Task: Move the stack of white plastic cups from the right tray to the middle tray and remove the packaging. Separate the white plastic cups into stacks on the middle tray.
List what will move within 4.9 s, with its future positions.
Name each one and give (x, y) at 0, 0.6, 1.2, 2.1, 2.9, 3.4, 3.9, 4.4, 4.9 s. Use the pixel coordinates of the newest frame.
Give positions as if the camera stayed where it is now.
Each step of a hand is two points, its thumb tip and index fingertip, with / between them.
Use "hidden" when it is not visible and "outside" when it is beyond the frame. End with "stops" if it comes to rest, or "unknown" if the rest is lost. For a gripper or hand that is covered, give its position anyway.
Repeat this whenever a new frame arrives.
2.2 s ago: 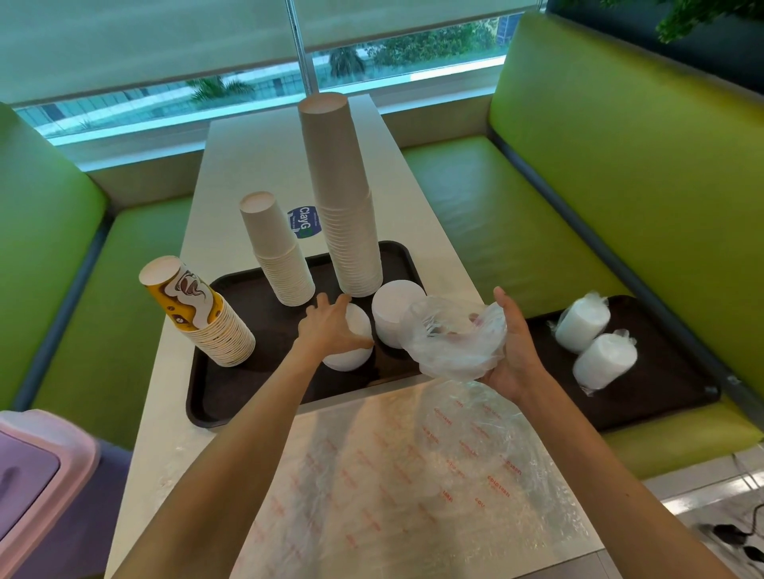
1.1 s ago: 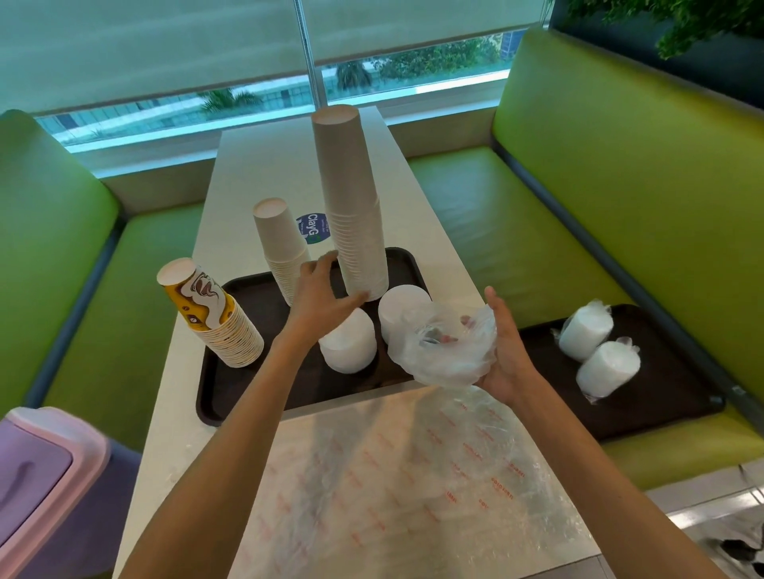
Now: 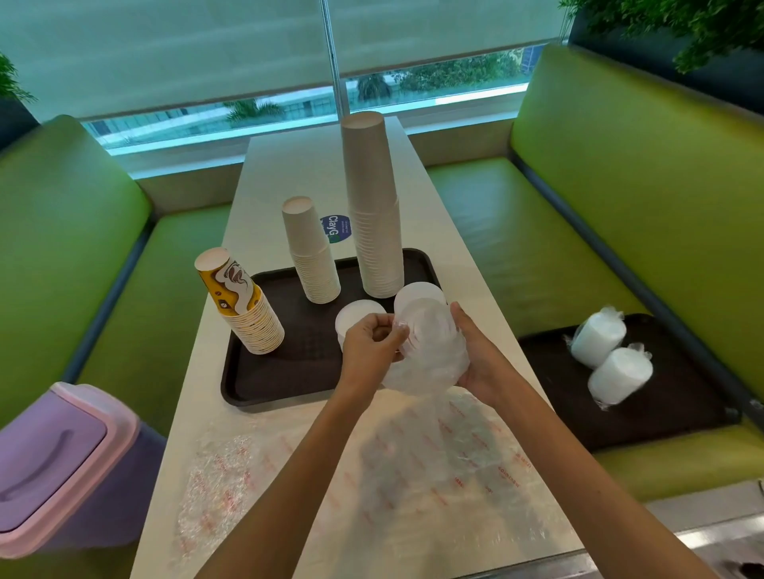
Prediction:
clear plastic bag: (430, 356) (441, 352) (449, 348) (457, 346) (447, 335) (392, 332) (374, 371) (354, 390) (366, 398)
single translucent plastic lid: (420, 327) (355, 312) (365, 319) hidden hidden hidden hidden hidden hidden
left hand: (402, 325)/(402, 318) (334, 306)/(334, 299) (345, 298)/(335, 297) (390, 339)/(364, 294) (388, 268)/(362, 249) (413, 315)/(363, 307) (332, 336)/(345, 342) (288, 376)/(306, 396) (327, 368)/(315, 331)
right hand: (448, 302)/(425, 321) (474, 312)/(450, 325) (481, 310)/(462, 325) (486, 308)/(472, 324) (504, 283)/(464, 300) (433, 309)/(405, 300) (389, 384)/(389, 342) (418, 316)/(414, 338) (402, 304)/(394, 314)

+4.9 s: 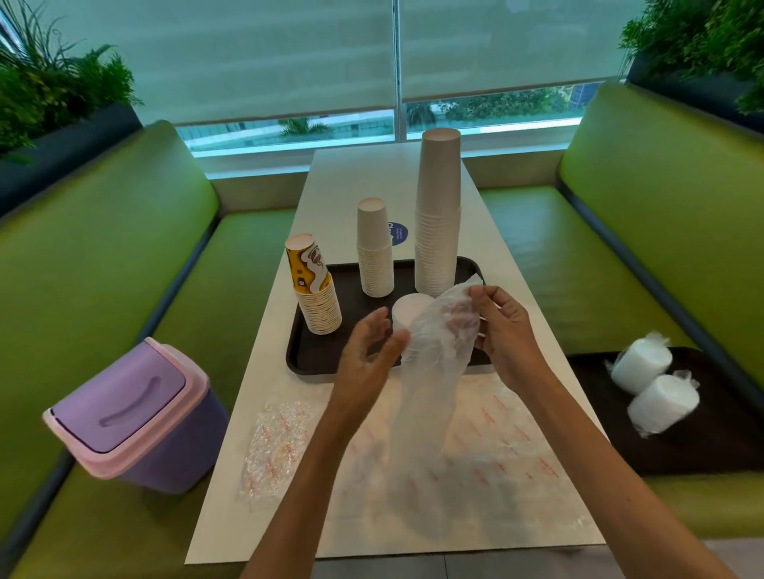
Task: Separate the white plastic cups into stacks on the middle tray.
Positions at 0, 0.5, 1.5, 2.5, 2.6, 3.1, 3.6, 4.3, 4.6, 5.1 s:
clear plastic bag: (432, 364) (420, 348) (407, 333) (444, 334) (447, 323) (446, 342) (441, 343) (442, 345) (429, 350) (427, 340)
left hand: (409, 327)/(391, 304) (368, 319)/(382, 329) (358, 308)/(365, 313) (425, 324)/(396, 309) (473, 350)/(419, 314) (379, 302)/(390, 316) (383, 293)/(380, 287) (382, 314)/(383, 310) (366, 310)/(367, 310) (355, 308)/(359, 313)
right hand: (471, 286)/(463, 294) (474, 274)/(477, 285) (455, 309)/(452, 313) (483, 269)/(472, 277) (487, 265)/(478, 282) (501, 265)/(516, 302) (491, 271)/(501, 306) (491, 263)/(482, 290) (465, 285)/(459, 297) (472, 281)/(470, 284)

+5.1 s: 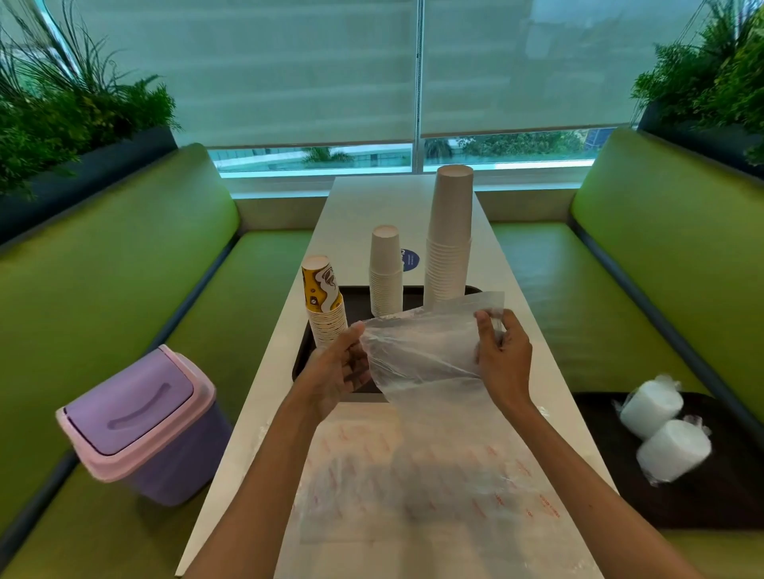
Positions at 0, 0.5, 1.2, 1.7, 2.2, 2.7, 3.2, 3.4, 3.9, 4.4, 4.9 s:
clear plastic bag: (432, 364) (418, 360) (405, 362) (390, 363) (374, 379) (373, 387) (381, 381) (384, 380) (388, 413) (390, 441) (393, 461)
left hand: (365, 328)/(368, 334) (344, 315)/(346, 318) (308, 323)/(309, 334) (393, 305)/(393, 312) (289, 306)/(296, 317) (275, 324)/(283, 336) (288, 323)/(291, 333) (290, 324)/(295, 337) (305, 374)/(310, 387) (306, 404)/(308, 419) (317, 451)/(318, 462)
right hand: (479, 310)/(477, 312) (478, 307)/(468, 314) (457, 309)/(450, 315) (410, 329)/(402, 329) (447, 345)/(439, 344) (452, 340)/(443, 344) (473, 322)/(464, 328) (450, 329)/(436, 344) (449, 352)/(444, 359) (449, 405)/(455, 424) (462, 432)/(474, 437)

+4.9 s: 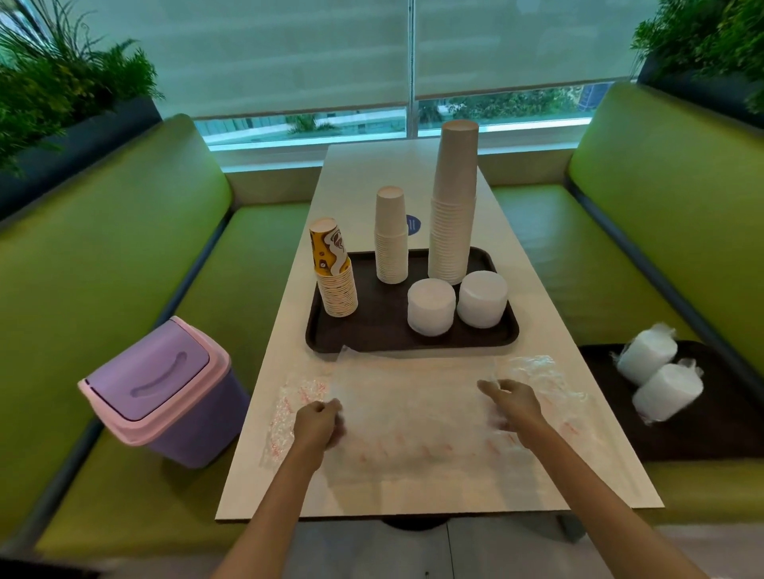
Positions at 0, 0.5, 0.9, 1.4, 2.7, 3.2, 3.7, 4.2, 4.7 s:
clear plastic bag: (413, 409) (418, 409) (412, 417) (418, 421) (406, 435) stops
left hand: (339, 405)/(341, 415) (349, 409)/(349, 421) (344, 419)/(349, 433) (345, 400)/(344, 415) (351, 381)/(347, 360) (359, 391)/(353, 367) (364, 389)/(355, 366) (358, 415)/(356, 398) (364, 429)/(354, 397)
right hand: (477, 382)/(487, 387) (489, 389)/(488, 395) (488, 387)/(487, 372) (503, 385)/(500, 377) (368, 383)/(369, 358) (372, 394)/(375, 366) (453, 386)/(468, 359) (378, 421)/(379, 406) (396, 439)/(401, 400)

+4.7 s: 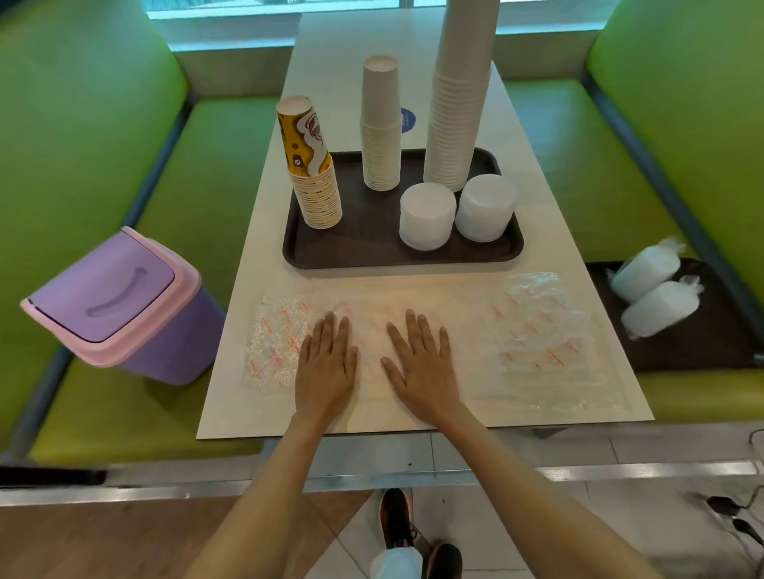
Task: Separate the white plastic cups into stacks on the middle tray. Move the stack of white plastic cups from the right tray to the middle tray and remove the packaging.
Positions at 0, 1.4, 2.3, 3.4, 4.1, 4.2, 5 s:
stack of white plastic cups: (660, 308) (660, 308) (663, 304) (667, 154) (439, 234) (439, 242) (439, 253)
left hand: (352, 347)/(341, 314) (632, 227)/(627, 221) (703, 298)/(686, 278) (702, 122)/(678, 124) (448, 206)/(437, 217) (446, 215)/(436, 225) (452, 213)/(456, 208)
right hand: (387, 357)/(393, 317) (669, 222)/(669, 218) (658, 312)/(688, 286) (639, 165)/(679, 126) (415, 262)/(444, 194) (417, 272)/(442, 200) (410, 269)/(449, 223)

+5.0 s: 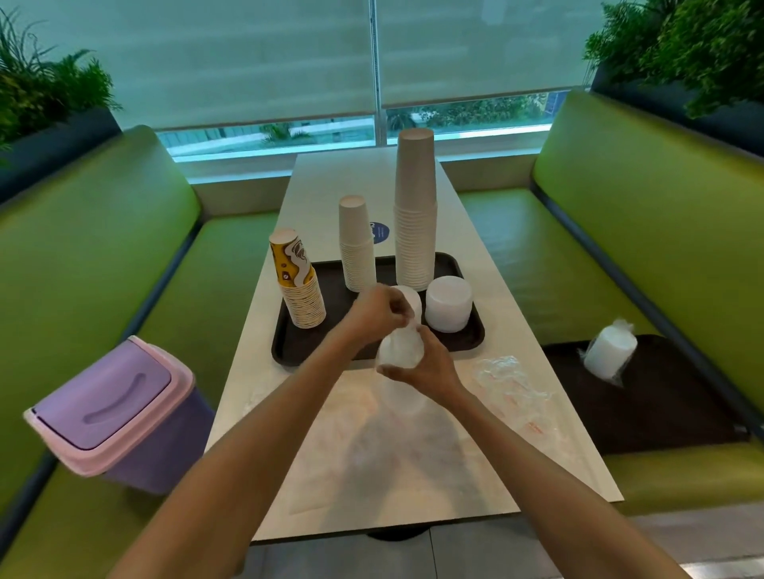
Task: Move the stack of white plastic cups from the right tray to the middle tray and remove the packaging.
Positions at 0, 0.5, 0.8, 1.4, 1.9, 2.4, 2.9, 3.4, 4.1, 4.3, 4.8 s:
stack of white plastic cups: (402, 349) (403, 347) (404, 356) (402, 365) (405, 361) (405, 358) (405, 366) (406, 358) (405, 357) (403, 354) (402, 346)
left hand: (406, 316)/(410, 311) (398, 306)/(397, 304) (366, 314)/(382, 332) (363, 351)/(393, 362) (351, 325)/(375, 321) (364, 346)/(390, 343) (365, 365)/(389, 361) (366, 329)/(373, 339) (401, 346)/(389, 340) (399, 341)/(389, 335) (398, 329)/(389, 322)
right hand: (377, 364)/(410, 321) (377, 369)/(416, 321) (378, 379)/(415, 335) (387, 404)/(416, 349) (447, 321)/(433, 310) (440, 343)/(415, 337) (439, 362)/(417, 362) (379, 381)/(420, 323) (382, 375)/(428, 323) (381, 373)/(420, 320) (381, 366)/(411, 327)

